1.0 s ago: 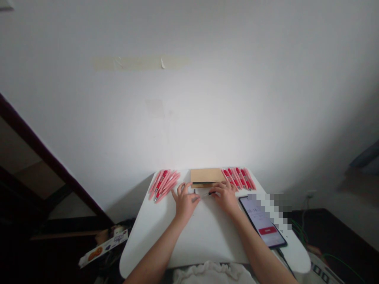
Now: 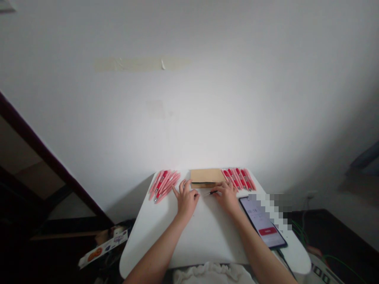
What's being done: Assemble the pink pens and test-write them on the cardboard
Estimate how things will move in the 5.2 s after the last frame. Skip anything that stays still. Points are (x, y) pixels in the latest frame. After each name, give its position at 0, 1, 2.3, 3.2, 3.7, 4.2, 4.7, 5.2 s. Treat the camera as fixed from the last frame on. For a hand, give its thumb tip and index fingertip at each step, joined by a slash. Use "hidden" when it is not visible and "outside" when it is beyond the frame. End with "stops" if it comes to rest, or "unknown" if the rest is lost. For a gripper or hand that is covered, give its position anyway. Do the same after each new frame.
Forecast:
clear pen barrel with black grip: (185, 188) (185, 188) (185, 188) (184, 191) (187, 188) (195, 192) (196, 192) (193, 191)
black and clear pen cap: (211, 193) (205, 191) stops
thin black ink refill: hidden hidden hidden (186, 185) (192, 182) (202, 189) (203, 191) (205, 189)
left hand: (198, 195)/(197, 197) (190, 193)/(190, 190) (190, 194)/(189, 189) (183, 192)/(181, 194) (187, 189)/(186, 189) (195, 193)/(195, 192) stops
right hand: (215, 194)/(211, 193) (208, 197)/(205, 195) (210, 195)/(206, 195) (211, 195)/(207, 197) (211, 192)/(207, 192) (212, 189)/(208, 185) (211, 190)/(208, 190) (214, 188)/(211, 189)

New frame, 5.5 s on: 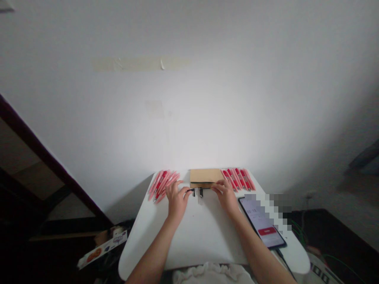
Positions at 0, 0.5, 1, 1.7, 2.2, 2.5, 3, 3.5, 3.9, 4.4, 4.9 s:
left hand: (190, 191)/(190, 190) (188, 191)/(188, 190) (187, 190)/(187, 190) (187, 190)/(187, 190) (186, 190)/(185, 189) (184, 190)/(183, 190) (185, 194)/(183, 197) (188, 193)/(186, 190) (191, 194)/(192, 190) (189, 195)/(190, 195) (190, 195)/(189, 188)

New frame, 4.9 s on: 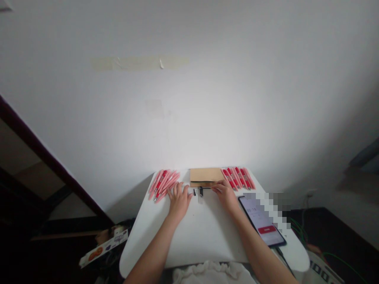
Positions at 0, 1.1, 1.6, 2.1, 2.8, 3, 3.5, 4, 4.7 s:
thin black ink refill: (204, 188) (205, 185) (205, 185) (205, 183) (205, 182) (205, 182) (206, 183) (209, 191) (210, 204)
left hand: (190, 194)/(189, 187) (169, 210)/(167, 201) (184, 202)/(182, 188) (197, 196)/(196, 181) (188, 205)/(186, 204) (188, 204)/(187, 203) (189, 197)/(188, 197) (189, 194)/(188, 195) (192, 192)/(189, 193)
right hand: (214, 188)/(211, 189) (215, 186)/(212, 186) (215, 186)/(212, 186) (216, 185)/(213, 186) (217, 185)/(214, 186) (217, 185)/(214, 186) (218, 186)/(213, 186) (219, 190)/(215, 190) (218, 195)/(214, 198)

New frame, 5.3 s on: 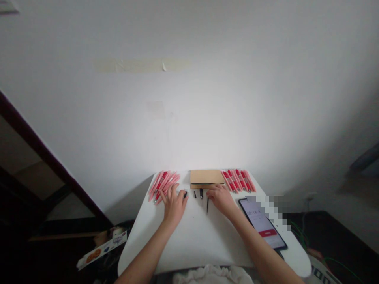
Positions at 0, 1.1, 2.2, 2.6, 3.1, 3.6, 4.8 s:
clear pen barrel with black grip: (185, 195) (184, 194) (197, 198) (198, 198) (197, 200) (197, 200) (199, 197)
left hand: (186, 197)/(185, 194) (182, 198)/(181, 199) (193, 199)/(194, 198) (193, 198)/(194, 199) (190, 198)/(194, 202) (192, 197)/(193, 204) (195, 198)/(197, 196)

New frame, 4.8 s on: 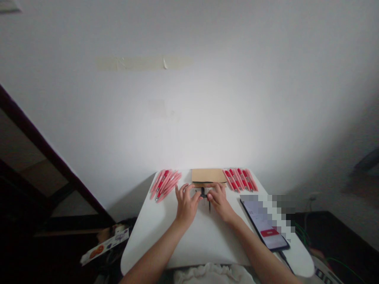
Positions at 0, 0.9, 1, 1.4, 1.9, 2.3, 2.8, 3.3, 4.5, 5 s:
clear pen barrel with black grip: (203, 196) (202, 198) (203, 197) (203, 196) (204, 195) (204, 195) (204, 195) (206, 193) (200, 192) (184, 193)
left hand: (198, 197)/(200, 195) (198, 194)/(200, 202) (197, 193)/(201, 201) (197, 191)/(200, 198) (201, 193)/(203, 193) (199, 195)/(203, 195) (198, 191)/(201, 198) (201, 190)/(203, 201) (199, 193)/(197, 193) (183, 196)/(181, 196)
right hand: (208, 194)/(208, 200) (209, 195)/(208, 199) (209, 195)/(208, 199) (208, 194)/(208, 197) (210, 193)/(208, 199) (208, 195)/(207, 199) (210, 193)/(209, 196) (210, 192)/(211, 190) (211, 191)/(212, 190) (215, 191)/(214, 191)

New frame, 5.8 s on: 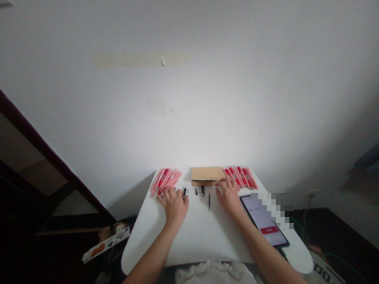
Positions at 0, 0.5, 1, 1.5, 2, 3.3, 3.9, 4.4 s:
left hand: (185, 196)/(181, 195) (186, 198)/(181, 196) (186, 197)/(182, 195) (185, 197)/(182, 195) (185, 198)/(181, 195) (193, 196)/(191, 193) (197, 194)/(195, 193) (194, 193)/(194, 192)
right hand: (218, 187)/(216, 186) (218, 194)/(216, 197) (218, 195)/(216, 195) (213, 194)/(209, 192) (203, 192)/(200, 190) (213, 192)/(211, 188) (216, 195)/(214, 193) (217, 194)/(214, 191)

